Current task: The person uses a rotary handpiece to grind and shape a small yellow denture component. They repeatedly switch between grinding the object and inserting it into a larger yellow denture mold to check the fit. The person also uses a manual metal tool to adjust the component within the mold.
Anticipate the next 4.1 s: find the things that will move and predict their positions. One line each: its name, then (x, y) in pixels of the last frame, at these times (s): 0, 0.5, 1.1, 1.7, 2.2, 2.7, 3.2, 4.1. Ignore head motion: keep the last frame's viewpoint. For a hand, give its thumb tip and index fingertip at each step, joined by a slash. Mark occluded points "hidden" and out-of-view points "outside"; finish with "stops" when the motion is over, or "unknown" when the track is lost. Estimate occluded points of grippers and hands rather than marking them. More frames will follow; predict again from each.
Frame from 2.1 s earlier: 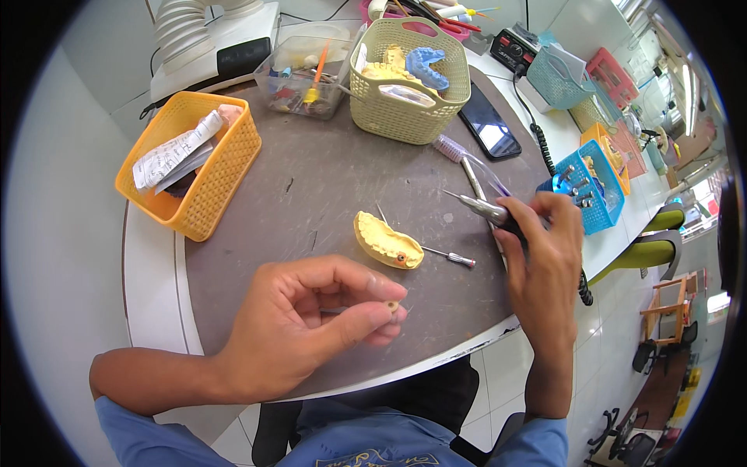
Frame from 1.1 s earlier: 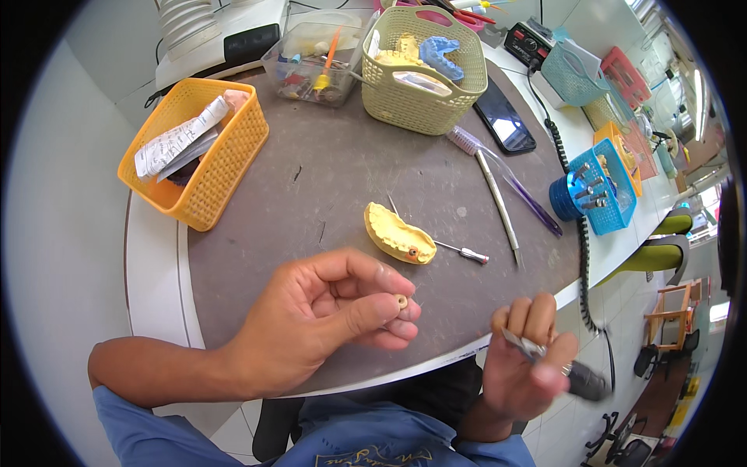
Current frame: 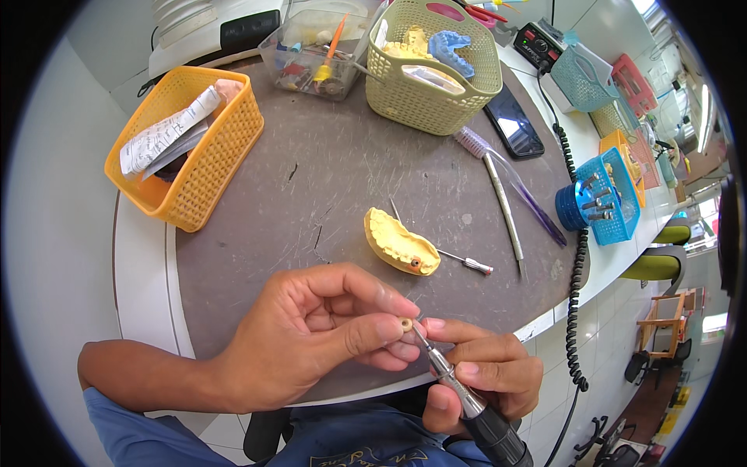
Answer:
black and silver rotary handpiece: (479, 416) (478, 416) (479, 414) (492, 407) (498, 359) (574, 364) (591, 344) (644, 372)
small yellowish tooth crown: (406, 323) (406, 324) (406, 325) (406, 325) (386, 309) (368, 292) (351, 277) (351, 277)
thin metal bur: (418, 333) (414, 334) (419, 334) (448, 322) (431, 255) (505, 283) (527, 412) hidden
left hand: (391, 321)/(400, 305) (391, 321)/(398, 303) (391, 323)/(399, 305) (391, 325)/(401, 305) (391, 346)/(407, 330) (353, 297)/(361, 280) (292, 224)/(313, 218) (583, 393)/(624, 341)
right hand: (401, 388)/(465, 365) (399, 390)/(459, 366) (402, 386)/(464, 363) (425, 383)/(485, 348) (409, 343)/(434, 298) (575, 366)/(509, 288) (583, 353)/(584, 308) (638, 392)/(653, 351)

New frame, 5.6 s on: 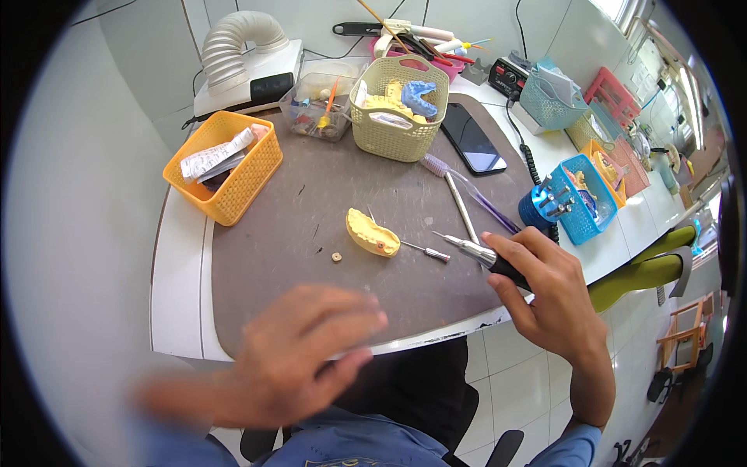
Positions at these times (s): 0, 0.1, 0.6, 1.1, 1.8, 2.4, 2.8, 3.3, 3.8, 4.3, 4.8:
black and silver rotary handpiece: (500, 264) (494, 268) (492, 256) (483, 238) (490, 228) (483, 216) stops
small yellowish tooth crown: (336, 257) (336, 257) hidden hidden (336, 255) (354, 260) (367, 263) (368, 261) (371, 263) (377, 252) (380, 253)
yellow denture mold: (371, 235) (371, 235) (371, 235) (371, 235) (371, 235) (365, 241) (360, 259) (360, 255) stops
thin metal bur: (439, 235) (425, 237) (423, 222) (410, 204) (413, 198) stops
left hand: (357, 352)/(376, 321) (355, 297)/(378, 269) (404, 224)/(409, 209) (407, 210)/(413, 194) (320, 255)/(329, 249) (335, 262)/(344, 248) (353, 276)/(360, 257) (362, 279)/(366, 258) (365, 276)/(366, 250) (364, 277)/(359, 243) (370, 282)/(364, 227)
right hand: (497, 281)/(491, 240) (488, 282)/(482, 240) (486, 273)/(480, 230) (479, 249)/(472, 213) (485, 236)/(484, 207) (386, 270)/(393, 245) (379, 283)/(379, 254) (439, 263)/(445, 247) (441, 249)/(442, 239) (390, 259)/(388, 246) (396, 262)/(382, 248)

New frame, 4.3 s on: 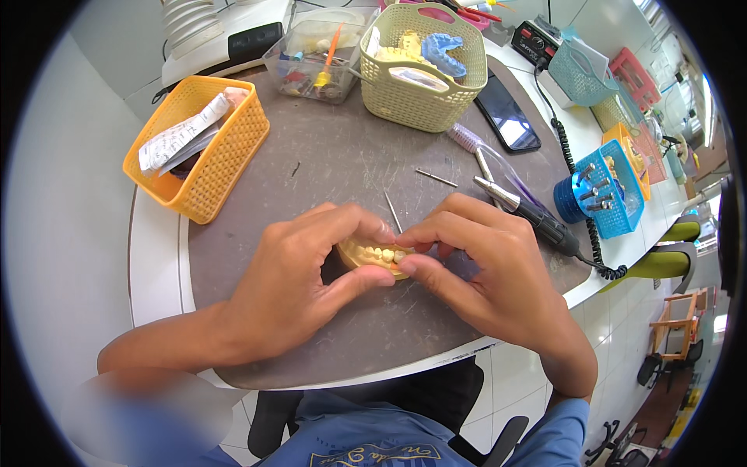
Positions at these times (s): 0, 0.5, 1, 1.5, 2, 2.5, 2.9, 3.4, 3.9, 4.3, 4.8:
small yellowish tooth crown: (399, 257) (405, 259) (401, 267) (394, 284) (394, 282) (397, 282) hidden hidden hidden hidden hidden
yellow denture mold: (373, 257) (372, 258) (369, 259) (379, 274) (379, 275) (377, 276) (370, 278) (369, 276) (363, 272) stops
small metal screwdriver: (458, 239) (457, 241) (456, 243) (456, 243) (455, 284) (411, 287) hidden hidden hidden hidden hidden
left hand: (380, 283)/(374, 240) (389, 290)/(381, 221) (387, 292)/(384, 208) (381, 303)/(393, 268) (380, 293)/(386, 272) (379, 291)/(388, 270) (383, 296)/(387, 264) (382, 293)/(387, 264) (367, 289)/(385, 264) (373, 280)/(385, 259) (378, 285)/(381, 259)
right hand: (415, 262)/(412, 246) (422, 267)/(405, 249) (412, 275)/(396, 233) (489, 245)/(491, 227) (475, 290)/(470, 271) (443, 299)/(425, 286) (427, 305)/(423, 282) (439, 304)/(409, 271) (396, 289)/(448, 270) (401, 283)/(430, 275) (432, 289)/(424, 257)

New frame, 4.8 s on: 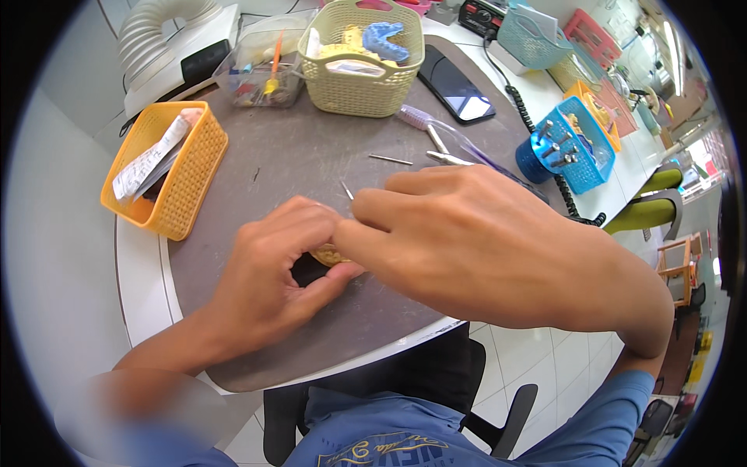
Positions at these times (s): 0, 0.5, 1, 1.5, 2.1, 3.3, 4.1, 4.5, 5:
yellow denture mold: (331, 253) (344, 256) (344, 258) (349, 257) stops
right hand: (400, 264)/(385, 234) (378, 276)/(389, 237) (389, 265)/(392, 239) (408, 263)/(411, 242) (406, 264)/(418, 243) (416, 266)/(412, 248) (406, 264)/(404, 246) (410, 262)/(412, 245) (408, 267)/(405, 245)

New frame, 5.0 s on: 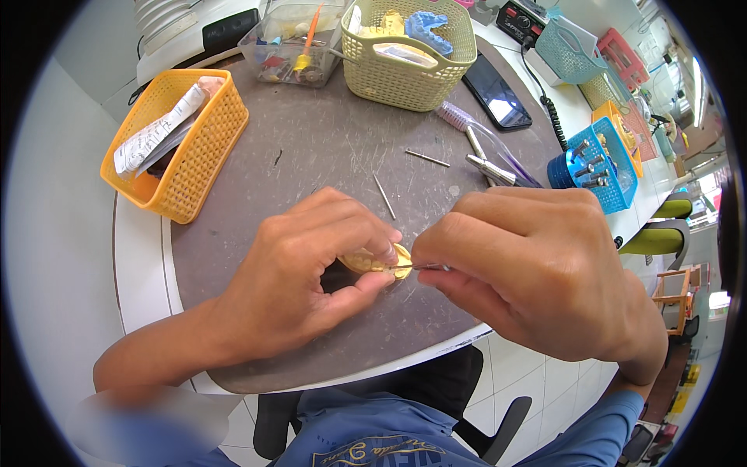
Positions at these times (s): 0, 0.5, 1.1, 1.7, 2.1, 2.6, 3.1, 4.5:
small metal screwdriver: (420, 267) (430, 259) (406, 266) (425, 265) (408, 271) (433, 263) (456, 256) (445, 242)
right hand: (440, 280)/(444, 257) (432, 276)/(462, 247) (441, 278)/(441, 258) (433, 282)/(458, 261) (444, 290)/(447, 266) (417, 282)/(486, 276) (461, 266)/(474, 241) (461, 257)/(469, 247)

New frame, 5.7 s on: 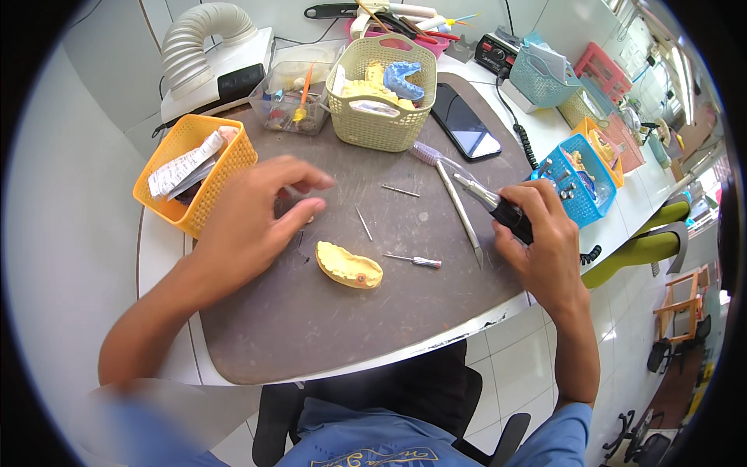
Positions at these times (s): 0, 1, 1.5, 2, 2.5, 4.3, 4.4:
black and silver rotary handpiece: (508, 214) (514, 252) (514, 258) (512, 276) (520, 304) (543, 340) (540, 331)
yellow denture mold: (348, 266) (348, 266) (348, 266) (348, 266) (348, 266) (402, 196) (399, 196)
thin metal bur: (400, 190) (431, 209) (424, 221) (420, 250) (415, 251) (431, 313) (429, 306)
left hand: (315, 210)/(322, 189) (405, 208)/(411, 197) (411, 224)/(418, 214) (407, 262)/(406, 251) (458, 367)/(459, 311) (376, 208)/(390, 185) (377, 206)/(391, 184)
right hand: (497, 226)/(505, 196) (496, 259)/(500, 228) (495, 264)/(500, 233) (492, 280)/(497, 249) (502, 294)/(505, 258) (555, 347)/(477, 307) (560, 342)/(480, 300)

